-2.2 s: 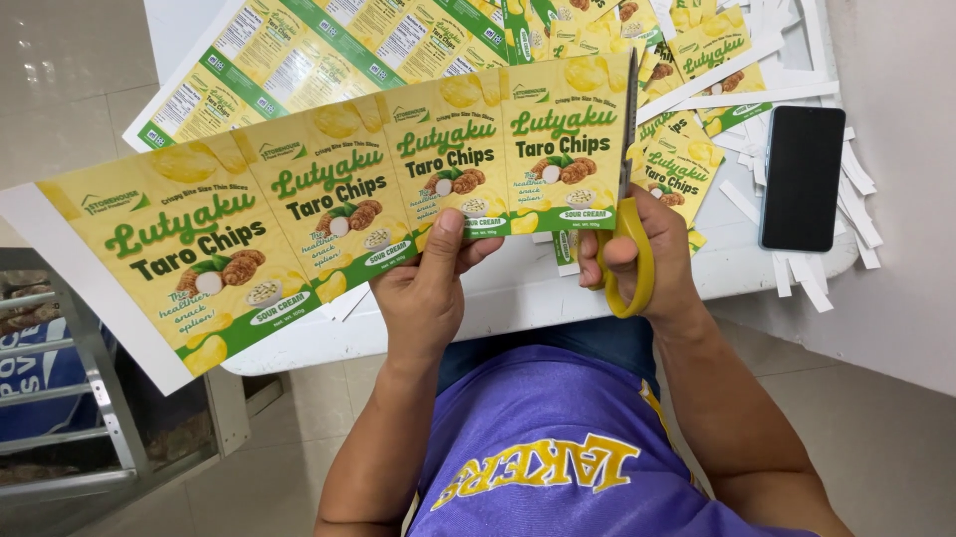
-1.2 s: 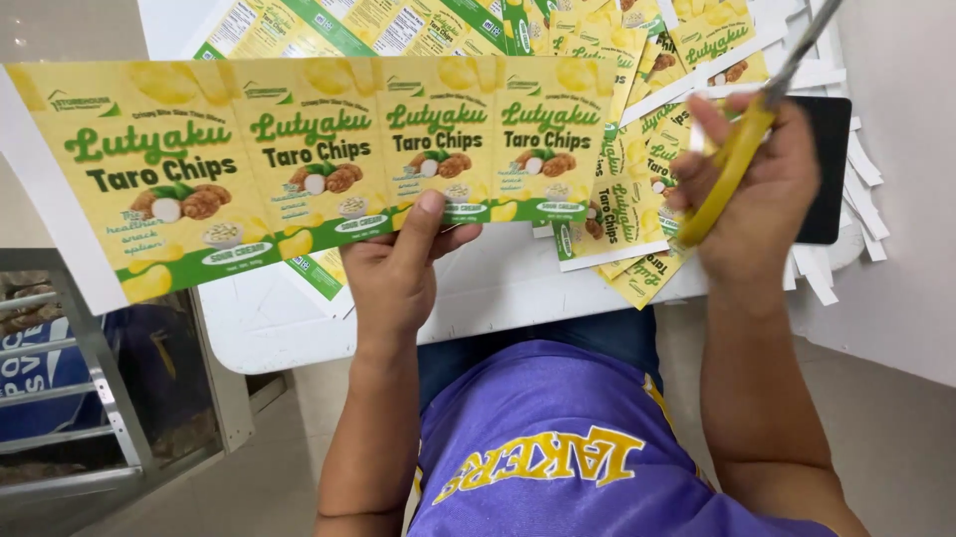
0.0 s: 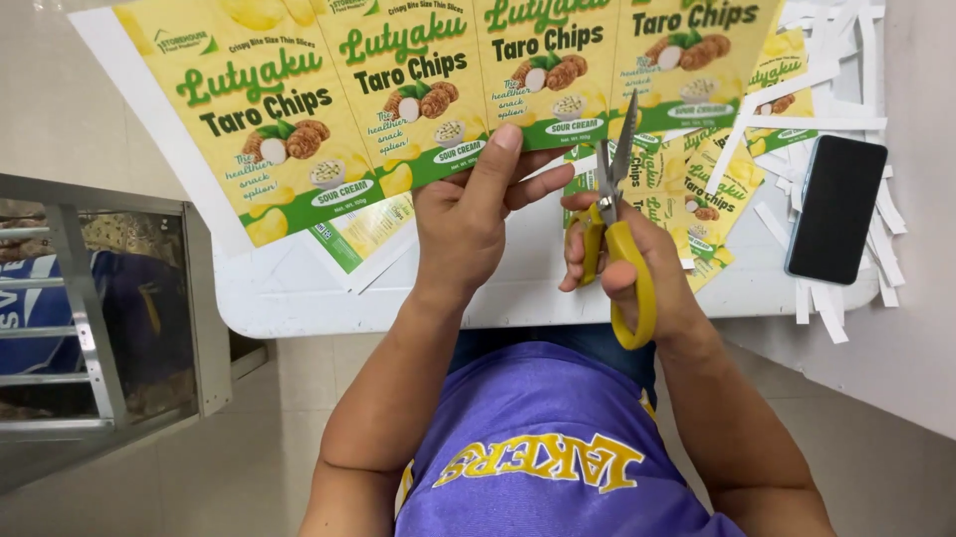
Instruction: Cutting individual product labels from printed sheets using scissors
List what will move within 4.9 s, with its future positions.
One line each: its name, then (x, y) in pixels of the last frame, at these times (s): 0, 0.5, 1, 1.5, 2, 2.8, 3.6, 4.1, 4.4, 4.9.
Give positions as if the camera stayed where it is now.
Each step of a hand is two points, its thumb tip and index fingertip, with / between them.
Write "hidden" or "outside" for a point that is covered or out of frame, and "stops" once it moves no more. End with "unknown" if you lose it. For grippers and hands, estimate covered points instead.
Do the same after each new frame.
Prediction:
yellow-handled scissors: (612, 221) (600, 198) (606, 199) (607, 200) (607, 199) (605, 198) (604, 190) (603, 188) (603, 188) (611, 174)
left hand: (512, 143)/(539, 145) (502, 134)/(550, 140) (505, 137)/(557, 143) (503, 146)/(555, 146) (500, 147)/(552, 145) (500, 143)/(554, 140) (499, 148)/(552, 149) stops
right hand: (620, 279)/(567, 201) (610, 260)/(554, 181) (618, 259)/(562, 186) (614, 261)/(564, 191) (612, 261)/(563, 191) (594, 262)/(565, 218) (599, 253)/(559, 196) (590, 253)/(562, 201) (586, 253)/(563, 213) (604, 241)/(567, 190)

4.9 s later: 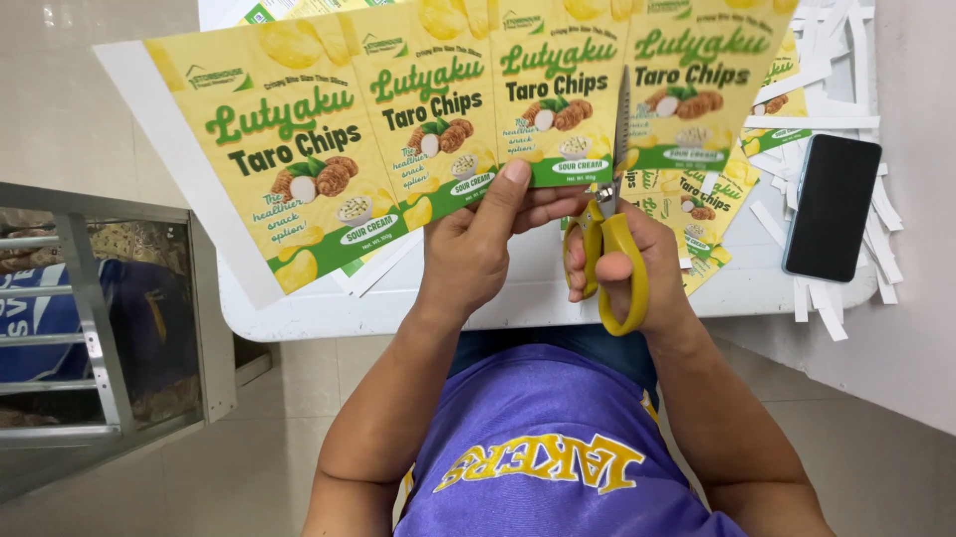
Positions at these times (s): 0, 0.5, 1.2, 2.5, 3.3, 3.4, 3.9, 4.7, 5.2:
yellow-handled scissors: (611, 209) (609, 199) (614, 223) (597, 214) (567, 287) (563, 280) (570, 242) stops
taro chips label strip with white margin: (456, 116) (455, 123) (419, 168) (428, 186) (421, 103) (452, 105) (489, 119) (493, 125) (496, 127)
single taro chips label: hidden hidden (674, 125) (647, 113) (647, 113) (647, 113) hidden hidden hidden
left hand: (521, 175)/(564, 185) (518, 180)/(561, 186) (526, 208)/(571, 227) (504, 238)/(511, 243) (466, 153)/(484, 152) (490, 161)/(504, 160) (522, 172)/(536, 177) (527, 178)/(539, 183) (530, 180)/(541, 185)
right hand: (606, 273)/(569, 221) (596, 258)/(574, 219) (610, 273)/(575, 246) (543, 252)/(567, 252) (577, 354)/(527, 271) (564, 343)/(524, 267) (573, 303)/(535, 247) (567, 296)/(539, 258) (559, 299)/(539, 254)

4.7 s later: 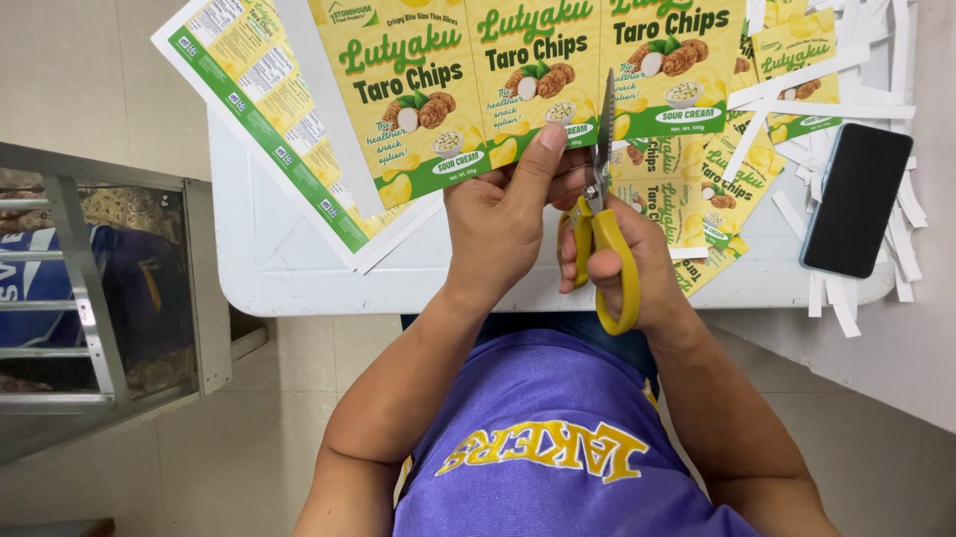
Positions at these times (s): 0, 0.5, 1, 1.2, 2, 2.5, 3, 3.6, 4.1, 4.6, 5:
yellow-handled scissors: (599, 209) (598, 210) (600, 207) (605, 206) (609, 204) (626, 203) (623, 201) (625, 196) (626, 185) (640, 176) (705, 137)
taro chips label strip with white margin: (520, 82) (523, 83) (531, 77) (536, 81) (547, 95) (561, 119) (552, 120) (503, 134) (504, 139) (537, 147) (539, 113)
single taro chips label: hidden hidden hidden hidden hidden hidden hidden (673, 105) (663, 107) (689, 66) (689, 66)
left hand: (557, 140)/(567, 146) (560, 142)/(570, 148) (559, 147)/(570, 149) (563, 153)/(569, 157) (576, 162)/(579, 163) (582, 184)/(582, 179) (579, 184)/(580, 169) (575, 199)/(575, 186) (574, 206)/(572, 197) (583, 214)/(569, 192) (508, 167)/(504, 164)
right hand: (598, 266)/(563, 227) (588, 269)/(561, 223) (586, 273)/(561, 221) (598, 270)/(563, 226) (597, 269)/(567, 217) (622, 255)/(581, 231) (613, 254)/(588, 234) (623, 236)/(584, 244) (624, 218)/(587, 232) (583, 199)/(596, 208) (647, 175)/(652, 145)

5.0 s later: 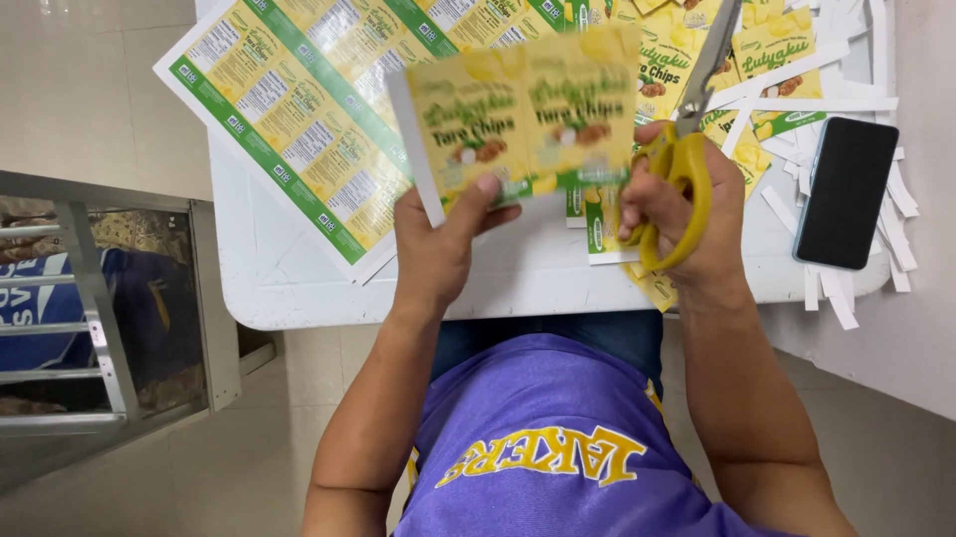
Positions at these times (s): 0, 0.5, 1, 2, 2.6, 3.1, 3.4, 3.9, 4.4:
yellow-handled scissors: (683, 137) (583, 235) (584, 216) (584, 212) (584, 212) (586, 210) (586, 210) (595, 211) (593, 206)
taro chips label strip with white margin: (520, 122) (546, 72) (565, 85) (562, 88) (564, 86) (566, 84) (563, 83) (584, 89) (581, 86)
left hand: (492, 175)/(490, 172) (514, 128)/(517, 123) (526, 136)/(533, 135) (527, 138)/(534, 133) (531, 135)/(538, 132) (532, 136)/(539, 134) (533, 135)/(540, 134) (550, 154)/(552, 152) (553, 150)/(555, 148)
right hand: (628, 177)/(633, 148) (595, 296)/(545, 229) (593, 277)/(545, 217) (591, 273)/(545, 215) (581, 272)/(548, 219) (580, 271)/(551, 223) (581, 271)/(554, 223) (593, 267)/(557, 222) (587, 265)/(565, 226)

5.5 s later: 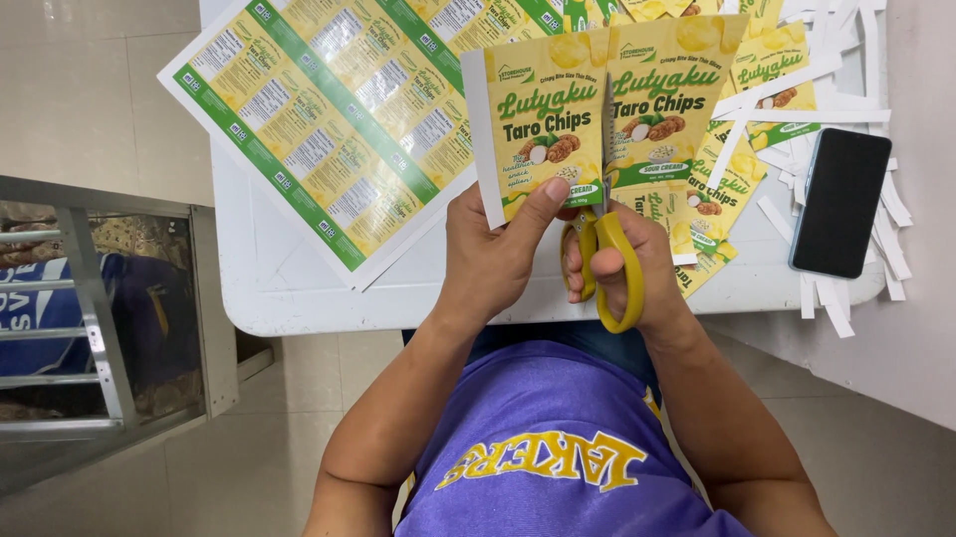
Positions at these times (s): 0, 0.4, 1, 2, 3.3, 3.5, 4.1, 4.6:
yellow-handled scissors: (605, 209) (604, 209) (611, 210) (613, 200) (652, 191) (645, 193) (670, 179) (716, 164)
taro chips label strip with white margin: (575, 119) (574, 119) (548, 145) (549, 148) (560, 178) (546, 164) (567, 226) (612, 154)
single taro chips label: hidden hidden (668, 120) (656, 119) (665, 79) stops
left hand: (565, 178)/(569, 182) (565, 177)/(569, 181) (569, 199)/(570, 202) (584, 200)/(580, 214) (567, 224)/(543, 204) (557, 213)/(534, 194) (516, 211)/(509, 162) (603, 195)/(598, 195)
right hand: (600, 258)/(569, 249) (591, 262)/(577, 243) (612, 259)/(575, 245) (609, 237)/(575, 248) (588, 239)/(613, 196) (586, 241)/(608, 194) (606, 232)/(628, 182) (639, 193)/(668, 160)

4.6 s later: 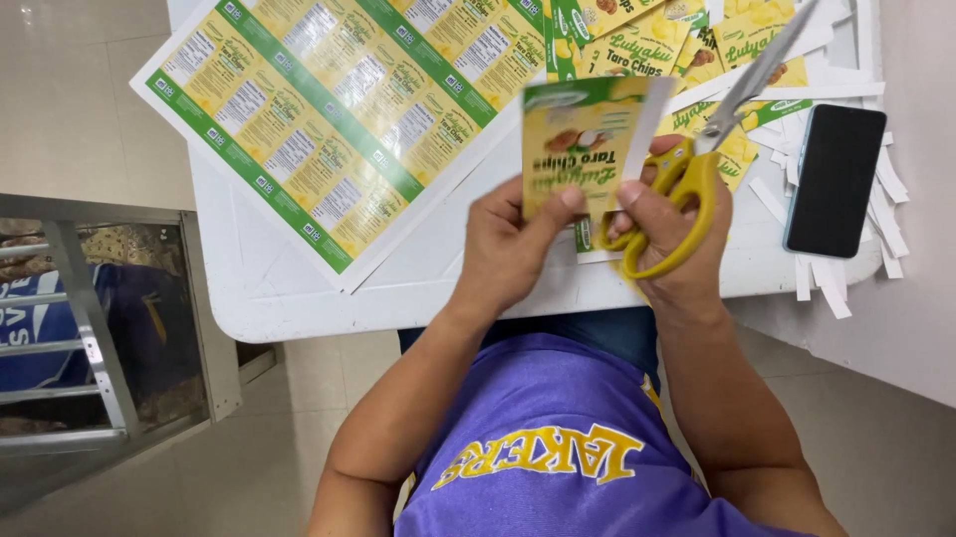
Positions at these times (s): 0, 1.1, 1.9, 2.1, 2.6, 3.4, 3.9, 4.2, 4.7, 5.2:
yellow-handled scissors: (699, 152) (589, 210) (590, 211) (590, 211) (588, 213) (589, 213) (600, 212) (599, 209) (596, 209) (608, 209)
taro chips label strip with white margin: (592, 146) (536, 86) (535, 88) (536, 87) (535, 88) (535, 83) (555, 88) (552, 87) (549, 87) (564, 108)
left hand: (583, 189)/(579, 189) (534, 128)/(538, 126) (535, 132)/(543, 125) (535, 132)/(543, 124) (535, 134)/(542, 126) (538, 134)/(544, 131) (551, 151)/(551, 166) (549, 150)/(552, 162) (552, 144)/(554, 161) (565, 164)/(562, 186)
right hand: (622, 185)/(651, 149) (595, 274)/(551, 213) (598, 273)/(549, 214) (595, 273)/(552, 218) (589, 274)/(550, 222) (587, 277)/(552, 226) (606, 275)/(560, 225) (600, 271)/(560, 222) (589, 269)/(560, 221) (602, 256)/(558, 222)

